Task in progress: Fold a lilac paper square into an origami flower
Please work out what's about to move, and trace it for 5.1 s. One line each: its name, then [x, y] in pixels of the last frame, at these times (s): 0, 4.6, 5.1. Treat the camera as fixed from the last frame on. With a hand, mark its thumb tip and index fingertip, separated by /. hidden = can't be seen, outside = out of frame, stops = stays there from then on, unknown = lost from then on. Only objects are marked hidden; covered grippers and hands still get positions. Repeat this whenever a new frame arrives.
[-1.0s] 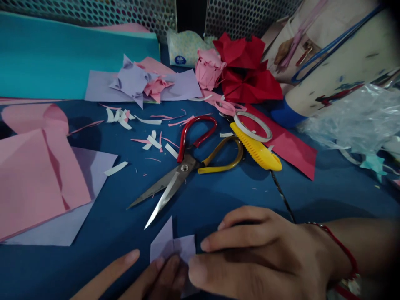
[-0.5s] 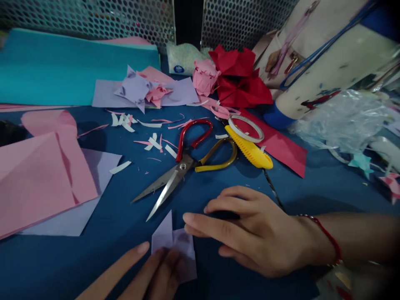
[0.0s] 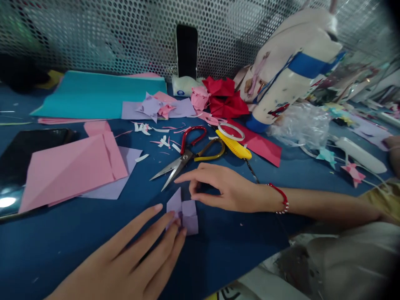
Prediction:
folded lilac paper square: [182, 214] [174, 229] [178, 223]
right hand: [189, 196]/[171, 186] [177, 213]/[179, 216] [191, 215]/[183, 222]

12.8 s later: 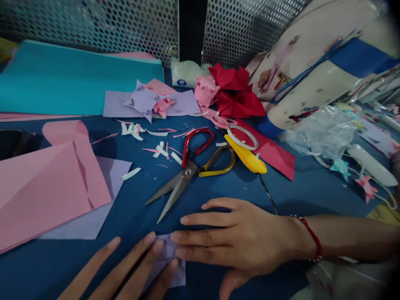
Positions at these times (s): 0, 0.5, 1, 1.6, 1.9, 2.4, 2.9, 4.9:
folded lilac paper square: [168, 259] [166, 258] [166, 251] [169, 270] [170, 262] [170, 258] [170, 259] [173, 276]
right hand: outside/[178, 253] [191, 295]/[167, 242] [209, 276]/[173, 228] [174, 239]/[174, 242] [162, 234]/[172, 227] [168, 230]/[173, 227] [166, 248]/[175, 233] [182, 281]/[195, 258]

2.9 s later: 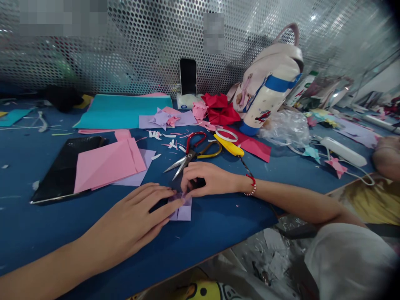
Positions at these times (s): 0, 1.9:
right hand: [178, 201]/[183, 195] [188, 210]/[197, 208]

